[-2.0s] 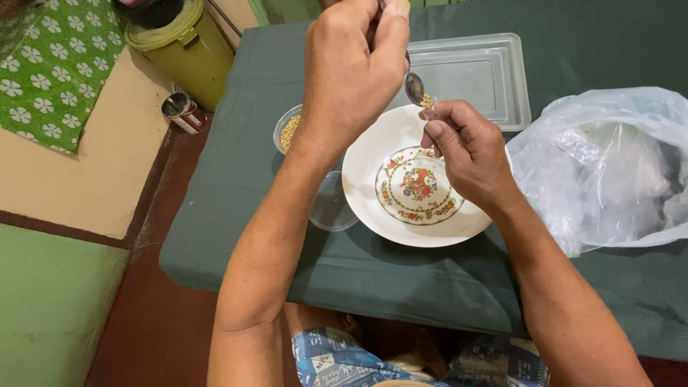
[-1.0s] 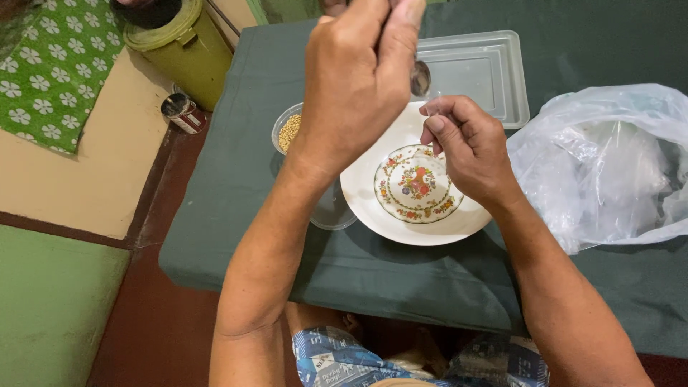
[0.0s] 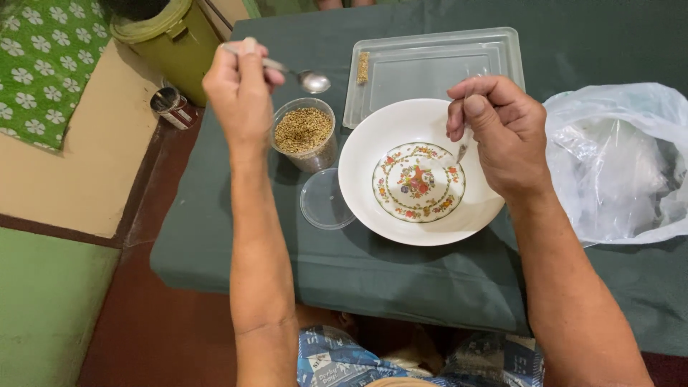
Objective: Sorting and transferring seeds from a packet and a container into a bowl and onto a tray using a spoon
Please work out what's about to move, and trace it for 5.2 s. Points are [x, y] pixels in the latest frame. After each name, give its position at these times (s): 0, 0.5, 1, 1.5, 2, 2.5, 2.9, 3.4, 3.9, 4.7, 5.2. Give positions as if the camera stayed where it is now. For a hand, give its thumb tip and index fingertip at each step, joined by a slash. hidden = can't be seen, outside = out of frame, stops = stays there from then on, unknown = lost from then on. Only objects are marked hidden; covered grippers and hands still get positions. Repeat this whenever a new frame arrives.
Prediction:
metal spoon: [288, 71] [264, 101] [257, 104] [268, 109] [264, 111] [268, 113] [268, 111] [274, 112] [278, 111] [272, 106] [310, 93]
small clear plastic seed packet: [468, 134] [462, 135] [461, 115] [458, 124] [452, 152] [453, 154] [455, 158] [456, 158] [455, 157] [446, 153] [443, 151]
left hand: [248, 42]/[264, 56] [229, 81]/[244, 90] [224, 88]/[241, 97] [236, 88]/[250, 97] [236, 92]/[250, 102] [240, 94]/[254, 103] [240, 93]/[253, 101] [248, 94]/[261, 102] [255, 94]/[268, 104] [244, 91]/[259, 100] [282, 70]/[298, 82]
right hand: [468, 95]/[452, 95] [464, 96]/[453, 95] [493, 21]/[481, 24] [467, 61]/[460, 60] [456, 96]/[448, 98] [454, 103]/[446, 106] [459, 101]/[452, 103] [456, 103]/[448, 107] [452, 105]/[445, 110] [441, 114]/[433, 117] [438, 123]/[429, 124]

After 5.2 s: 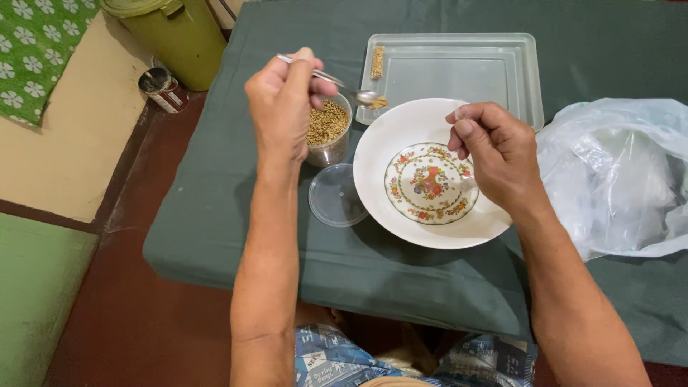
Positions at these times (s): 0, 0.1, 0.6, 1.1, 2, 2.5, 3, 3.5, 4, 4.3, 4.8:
metal spoon: [334, 81] [349, 79] [404, 70] [415, 67] [457, 68] [479, 64] [370, 44] [282, 82] [291, 91] stops
small clear plastic seed packet: [466, 151] [463, 151] [460, 147] [460, 146] [464, 140] [468, 137] [490, 146] [487, 150] [495, 143] [497, 143] [497, 135]
left hand: [308, 53]/[322, 68] [325, 51]/[338, 63] [385, 39]/[394, 60] [401, 31]/[401, 60] outside/[423, 43] outside/[439, 29] outside/[351, 20] [251, 58]/[262, 69] [264, 66]/[277, 80] stops
right hand: [463, 122]/[453, 123] [461, 123]/[450, 123] [456, 125]/[448, 126] [458, 124]/[447, 124] [464, 122]/[452, 113] [468, 120]/[457, 115] [495, 109]/[482, 101] [501, 100]/[487, 92] [527, 87]/[508, 87] [530, 86]/[510, 85] [522, 68]/[504, 69]

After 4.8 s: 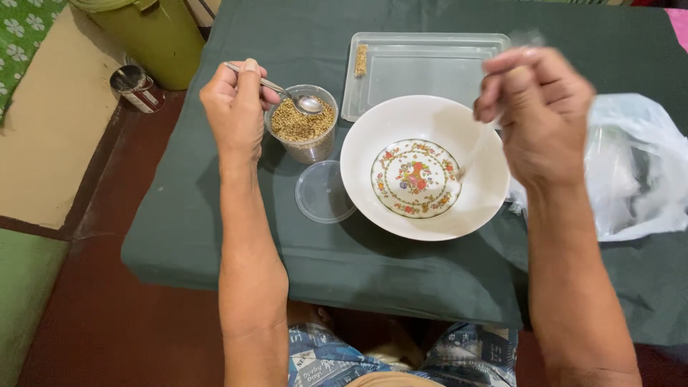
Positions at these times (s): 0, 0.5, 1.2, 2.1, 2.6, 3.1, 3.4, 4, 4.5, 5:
metal spoon: [278, 88] [276, 92] [274, 100] [265, 89] [277, 96] [280, 96] [277, 95] [274, 90] [302, 72] [379, 60]
small clear plastic seed packet: [486, 131] [471, 148] [467, 150] [468, 151] [469, 151] [468, 151] [468, 151] [466, 151] [464, 148] [462, 146]
left hand: [251, 63]/[264, 78] [249, 66]/[259, 79] [253, 76]/[264, 90] [237, 69]/[251, 80] [252, 72]/[264, 83] [259, 75]/[270, 87] [253, 74]/[266, 84] [248, 70]/[260, 83] [274, 48]/[289, 63] [354, 22]/[365, 44]
right hand: [509, 67]/[492, 67] [494, 86]/[480, 90] [493, 90]/[480, 95] [488, 93]/[477, 97] [489, 94]/[476, 98] [488, 94]/[474, 99] [487, 96]/[474, 99] [478, 99]/[465, 103] [468, 106]/[454, 109] [464, 113]/[451, 113]

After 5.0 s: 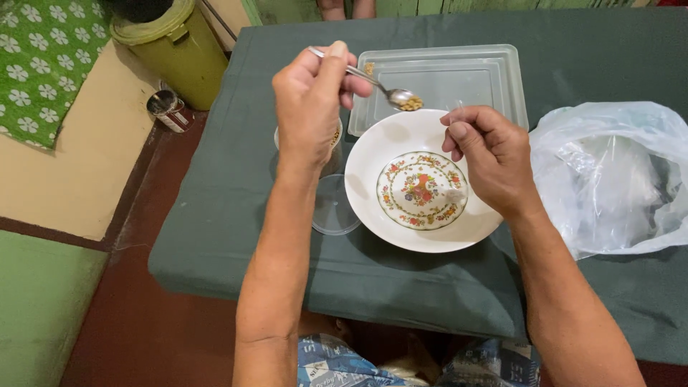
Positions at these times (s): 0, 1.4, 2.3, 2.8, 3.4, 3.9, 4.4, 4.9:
metal spoon: [368, 78] [416, 62] [426, 58] [431, 55] [435, 55] [443, 57] [447, 50] [332, 64]
small clear plastic seed packet: [457, 156] [450, 147] [448, 143] [449, 143] [450, 143] [451, 143] [454, 143] [467, 157]
left hand: [341, 46]/[354, 64] [406, 20]/[397, 56] [420, 9]/[397, 49] [427, 3]/[403, 51] outside/[412, 47] outside/[417, 48] outside/[425, 39] [299, 23]/[312, 41]
right hand: [457, 124]/[445, 124] [452, 126]/[438, 126] [449, 128]/[440, 123] [449, 127]/[439, 122] [451, 125]/[440, 121] [451, 128]/[445, 117] [454, 125]/[444, 113] [470, 112]/[457, 106]

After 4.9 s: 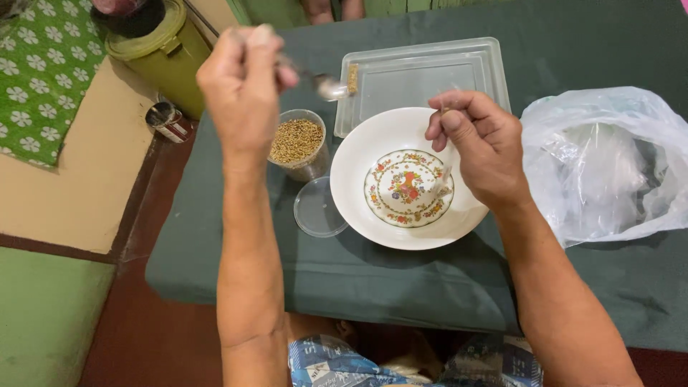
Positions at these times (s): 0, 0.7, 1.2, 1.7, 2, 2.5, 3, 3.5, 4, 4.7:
metal spoon: [302, 72] [254, 118] [271, 123] [271, 121] [260, 118] [254, 119] [258, 122] [268, 124] [265, 124] [259, 124]
left hand: [265, 34]/[280, 51] [223, 100]/[238, 111] [253, 109]/[262, 118] [247, 107]/[259, 112] [239, 107]/[252, 114] [227, 108]/[241, 114] [230, 109]/[246, 115] [243, 109]/[258, 115] [240, 110]/[257, 117] [231, 109]/[248, 115]
right hand: [445, 111]/[433, 105] [464, 96]/[453, 91] [461, 98]/[454, 93] [461, 95]/[454, 95] [459, 98]/[452, 95] [458, 100]/[450, 98] [458, 101]/[450, 99] [456, 101]/[449, 99] [455, 102]/[447, 100] [450, 105]/[443, 102]

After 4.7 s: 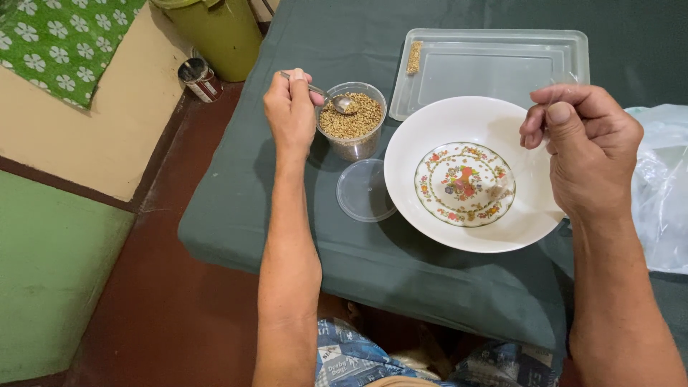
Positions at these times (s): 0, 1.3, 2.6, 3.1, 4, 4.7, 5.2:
metal spoon: [321, 94] [324, 93] [467, 52] [488, 52] [523, 42] [554, 41] [573, 31]
small clear plastic seed packet: [523, 158] [523, 158] [521, 147] [520, 145] [518, 140] [520, 138] [525, 136]
left hand: [297, 73]/[311, 83] [301, 76]/[313, 85] [444, 12]/[452, 37] [473, 4]/[479, 33] outside/[515, 24] outside/[547, 21] outside/[564, 4]
right hand: [553, 101]/[541, 97] [553, 98]/[540, 98] [526, 122]/[516, 112] [525, 123]/[516, 112] [523, 122]/[514, 111] [525, 121]/[517, 106] [529, 120]/[518, 104]

